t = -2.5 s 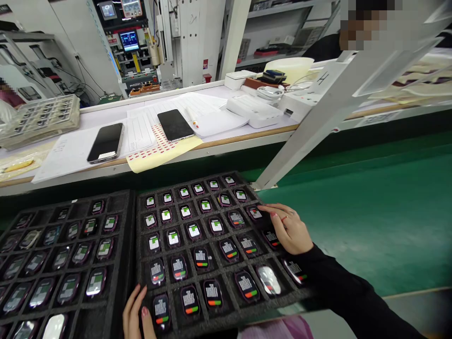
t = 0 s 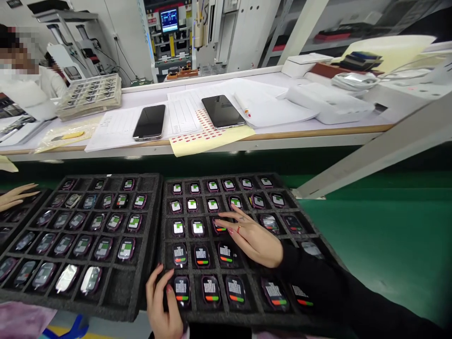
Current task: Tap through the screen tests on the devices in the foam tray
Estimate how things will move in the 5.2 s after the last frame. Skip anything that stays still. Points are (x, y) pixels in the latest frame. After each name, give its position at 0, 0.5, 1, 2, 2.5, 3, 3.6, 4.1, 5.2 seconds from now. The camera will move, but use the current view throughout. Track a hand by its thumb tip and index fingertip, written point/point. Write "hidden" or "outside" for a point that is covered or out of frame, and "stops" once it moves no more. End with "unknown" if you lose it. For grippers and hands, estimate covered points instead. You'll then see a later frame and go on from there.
right hand: (230, 229)/(213, 223) (203, 236)/(189, 235) (191, 234)/(179, 234) (179, 213)/(170, 212) (194, 207)/(185, 206) (201, 208)/(192, 205) (217, 212)/(208, 209) (242, 207)/(230, 205) (268, 204)/(253, 199)

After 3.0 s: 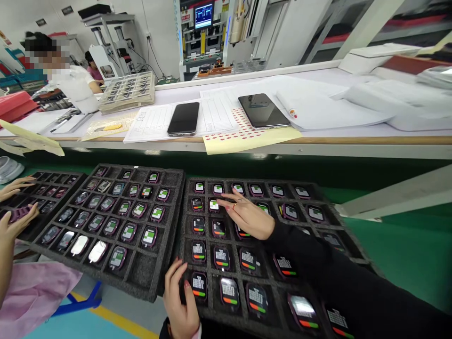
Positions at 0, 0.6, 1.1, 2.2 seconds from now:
right hand: (226, 208)/(215, 204) (243, 214)/(232, 210) (274, 214)/(257, 209) (306, 214)/(286, 207)

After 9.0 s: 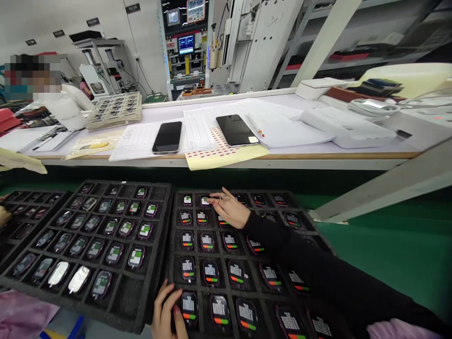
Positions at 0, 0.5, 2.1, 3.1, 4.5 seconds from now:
black foam tray of smartwatch devices: (242, 248) (242, 248) (240, 241) (238, 233) (238, 229)
left hand: (172, 303)/(181, 292) (172, 305)/(181, 293) (184, 309)/(175, 271) (181, 304)/(181, 285) (216, 317)/(226, 308)

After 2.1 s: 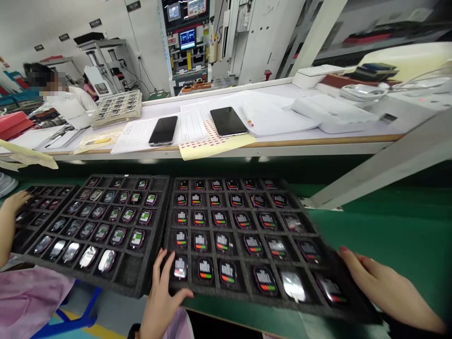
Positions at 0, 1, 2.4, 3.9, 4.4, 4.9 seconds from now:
black foam tray of smartwatch devices: (234, 227) (230, 219) (231, 216) stops
left hand: (181, 284)/(173, 253) (177, 279)/(177, 263) (208, 290)/(217, 282) (208, 283)/(214, 280) stops

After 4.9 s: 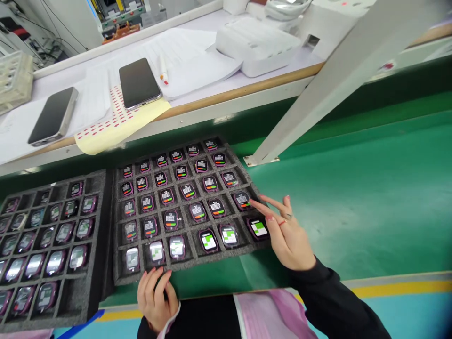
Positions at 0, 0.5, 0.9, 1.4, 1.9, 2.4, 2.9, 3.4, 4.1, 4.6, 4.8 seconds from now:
left hand: (163, 277)/(168, 274) (163, 279)/(169, 275) (162, 283)/(169, 275) (161, 286)/(169, 275) (162, 287)/(170, 275) (161, 289)/(170, 277) (163, 286)/(172, 277) (163, 289)/(172, 278) (164, 288)/(176, 280) stops
right hand: (266, 218)/(249, 201) (229, 226)/(213, 213) (209, 229)/(196, 219) (206, 224)/(194, 218) (204, 233)/(190, 222) (181, 247)/(161, 235) (197, 235)/(181, 219) (187, 240)/(172, 226) (224, 261)/(200, 242) (223, 262)/(201, 248) (218, 250)/(197, 237)

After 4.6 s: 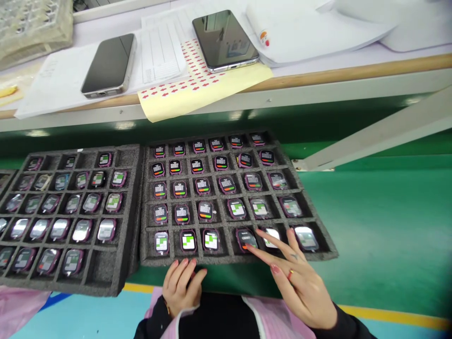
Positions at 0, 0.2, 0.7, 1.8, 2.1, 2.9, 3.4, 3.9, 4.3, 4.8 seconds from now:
left hand: (192, 276)/(204, 270) (193, 277)/(205, 270) (192, 276)/(205, 271) (162, 239)/(160, 221) (164, 238)/(162, 221) (162, 239)/(155, 221) (161, 240)/(156, 223) (160, 242)/(156, 225) stops
right hand: (274, 266)/(252, 247) (271, 252)/(249, 234) (230, 232)/(212, 217) (200, 232)/(185, 221) (200, 217)/(187, 210) (191, 233)/(177, 224) (187, 207)/(178, 199) (169, 208)/(162, 200) (181, 213)/(175, 205) (210, 206)/(202, 198)

